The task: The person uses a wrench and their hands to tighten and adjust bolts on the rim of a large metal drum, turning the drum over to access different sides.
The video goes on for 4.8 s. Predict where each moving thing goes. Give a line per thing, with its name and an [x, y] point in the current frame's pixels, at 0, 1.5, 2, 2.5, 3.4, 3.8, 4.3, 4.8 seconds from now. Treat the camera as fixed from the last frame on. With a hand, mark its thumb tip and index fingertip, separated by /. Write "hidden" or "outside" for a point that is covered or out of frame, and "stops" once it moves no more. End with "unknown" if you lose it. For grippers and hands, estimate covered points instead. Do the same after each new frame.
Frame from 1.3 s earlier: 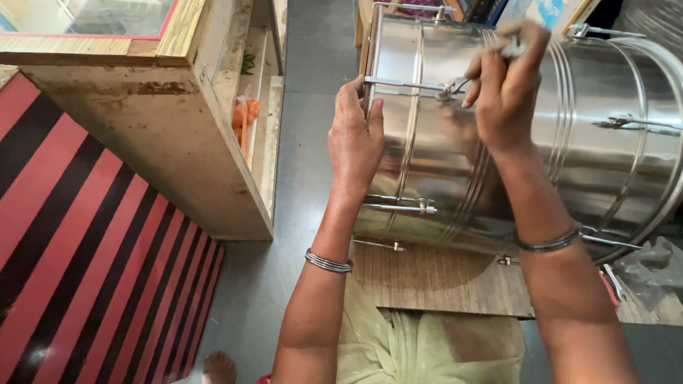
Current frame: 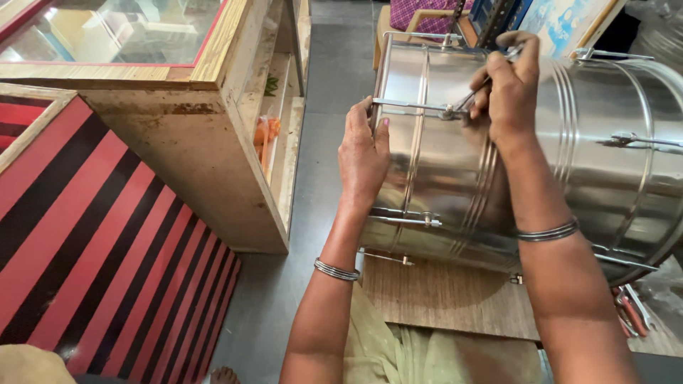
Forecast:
large steel drum: [525, 158] [539, 169] [537, 181] [537, 168] [521, 164] [523, 168] [530, 167] [525, 159]
silver open-ended wrench: [482, 82] [513, 131] [487, 213] [474, 216] [452, 235] [459, 209] [512, 208] hidden
left hand: [384, 120]/[370, 99] [390, 132]/[373, 108] [366, 221]/[360, 209] [358, 207]/[361, 199] [355, 202]/[357, 200] [357, 203]/[358, 199] [353, 203]/[356, 199] [369, 103]/[348, 88]
right hand: [494, 55]/[501, 42] [542, 111]/[541, 112] [505, 199]/[512, 192] [483, 205]/[491, 197] [455, 234]/[461, 238] [464, 199]/[468, 194] [531, 197]/[544, 190] outside

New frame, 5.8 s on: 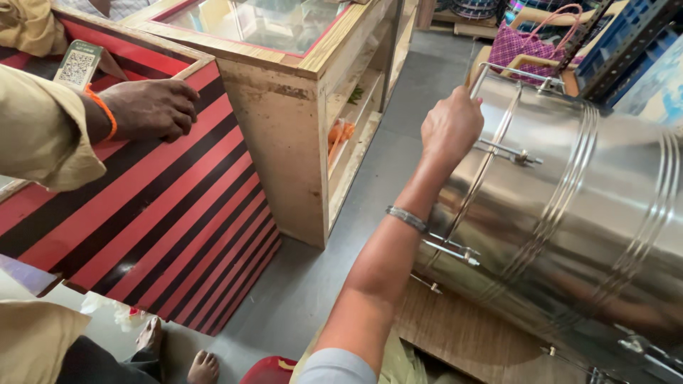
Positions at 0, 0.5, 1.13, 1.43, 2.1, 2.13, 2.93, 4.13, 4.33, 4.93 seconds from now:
large steel drum: [560, 229] [563, 251] [583, 276] [607, 258] [586, 237] [587, 238] [580, 243] [563, 238] [561, 239] [564, 248]
silver open-ended wrench: hidden hidden hidden hidden hidden hidden [526, 340] [466, 292] [472, 282] [485, 281]
left hand: [479, 96]/[466, 106] [440, 185]/[435, 161] [392, 273]/[384, 239] [399, 242]/[395, 214] [420, 219]/[418, 202] [424, 230]/[423, 215] [462, 266]/[464, 263] [407, 220]/[402, 192] stops
right hand: outside/[665, 112] outside/[680, 164] outside unknown

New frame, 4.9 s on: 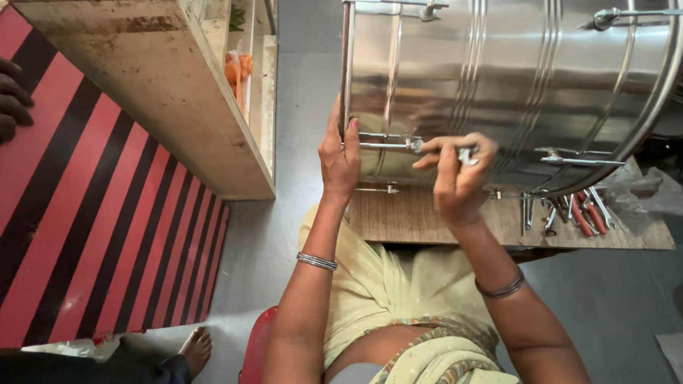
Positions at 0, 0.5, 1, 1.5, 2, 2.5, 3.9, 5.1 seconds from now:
large steel drum: [507, 91] [507, 90] [506, 88] [508, 79] [508, 80] [510, 77] [507, 84] [505, 67]
silver open-ended wrench: [446, 151] [445, 123] [450, 159] [434, 179] [449, 143] [433, 177] [442, 155] outside
left hand: [353, 123]/[338, 95] [354, 124]/[338, 96] [353, 123]/[338, 95] [355, 128]/[339, 99] [356, 123]/[340, 95] [355, 123]/[339, 94] [354, 129]/[338, 100] [394, 14]/[390, 2]
right hand: [450, 147]/[461, 143] [452, 113]/[456, 108] [459, 156]/[471, 150] [428, 186]/[443, 189] [456, 133]/[468, 126] [428, 185]/[440, 186] [444, 152]/[453, 151] outside

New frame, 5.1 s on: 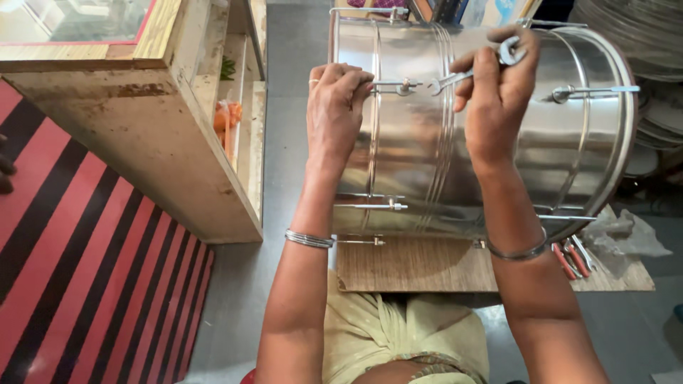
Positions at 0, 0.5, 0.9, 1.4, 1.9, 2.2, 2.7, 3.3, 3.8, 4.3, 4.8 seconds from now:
large steel drum: [475, 130] [486, 127] [483, 129] [485, 135] [491, 133] [494, 132] [497, 131] [500, 134] [494, 132] [500, 134] [501, 131]
silver open-ended wrench: [472, 70] [446, 44] [445, 95] [479, 82] [481, 77] [458, 75] [443, 52] [440, 80] [465, 40] [446, 54] [431, 80]
left hand: [373, 85]/[369, 76] [361, 83]/[352, 71] [346, 86]/[350, 67] [345, 86]/[342, 67] [345, 88]/[341, 67] [346, 88]/[342, 67] [347, 88]/[345, 67] [349, 87]/[346, 66] [351, 86]/[347, 64] [350, 86]/[348, 66] [346, 90]/[344, 68]
right hand: [489, 50]/[492, 44] [452, 18]/[457, 7] [445, 89]/[451, 86] [478, 66]/[496, 50] [496, 62]/[502, 61] [474, 62]/[480, 63] [456, 26]/[464, 15] [423, 86]/[444, 69] [479, 22]/[486, 18] [457, 29]/[463, 22] [431, 69]/[443, 61]

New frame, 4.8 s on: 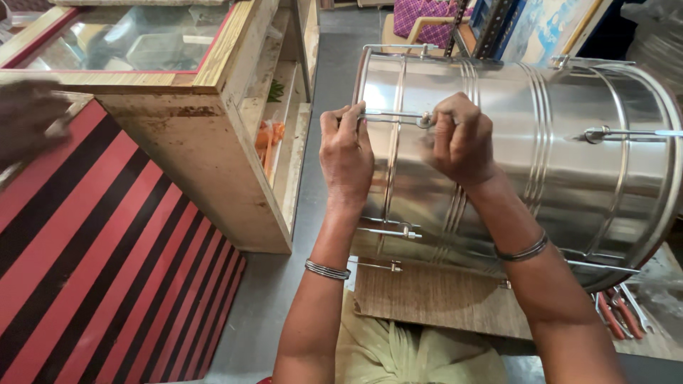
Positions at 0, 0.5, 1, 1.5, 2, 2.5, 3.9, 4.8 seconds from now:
silver open-ended wrench: [442, 118] [473, 95] [456, 86] [457, 91] [449, 103] [465, 81] [475, 85] [439, 101]
right hand: [443, 108]/[453, 102] [485, 73]/[490, 71] [469, 54]/[470, 49] [469, 60]/[471, 54] [468, 81]/[470, 72] [483, 53]/[490, 37] [491, 56]/[487, 52] [458, 76]/[461, 65]

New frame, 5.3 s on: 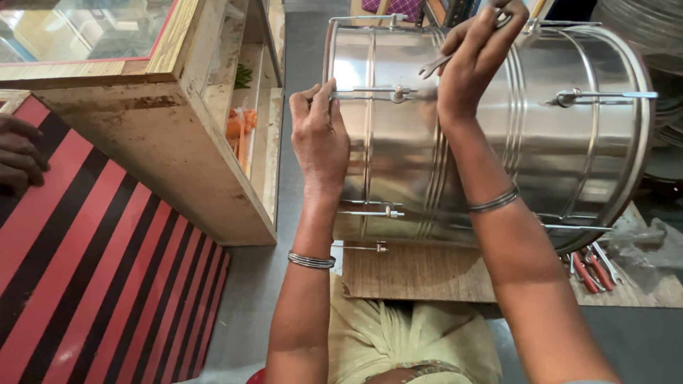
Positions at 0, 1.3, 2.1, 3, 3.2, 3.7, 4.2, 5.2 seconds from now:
large steel drum: [486, 137] [477, 145] [472, 139] [472, 148] [468, 148] [461, 150] [456, 151] [448, 149]
silver open-ended wrench: [454, 53] [509, 79] [588, 89] outside outside outside [640, 193] [622, 207]
left hand: [333, 103]/[332, 80] [333, 104]/[336, 84] [334, 104]/[334, 83] [333, 104]/[336, 85] [334, 104]/[337, 89] [334, 102]/[336, 84] [457, 142]/[462, 121] [563, 108]/[555, 93]
right hand: [480, 15]/outside [511, 72]/[506, 61] [611, 70]/[628, 58] outside [680, 71]/outside [673, 120]/[653, 124] [624, 182]/[635, 187] [603, 194]/[608, 200]

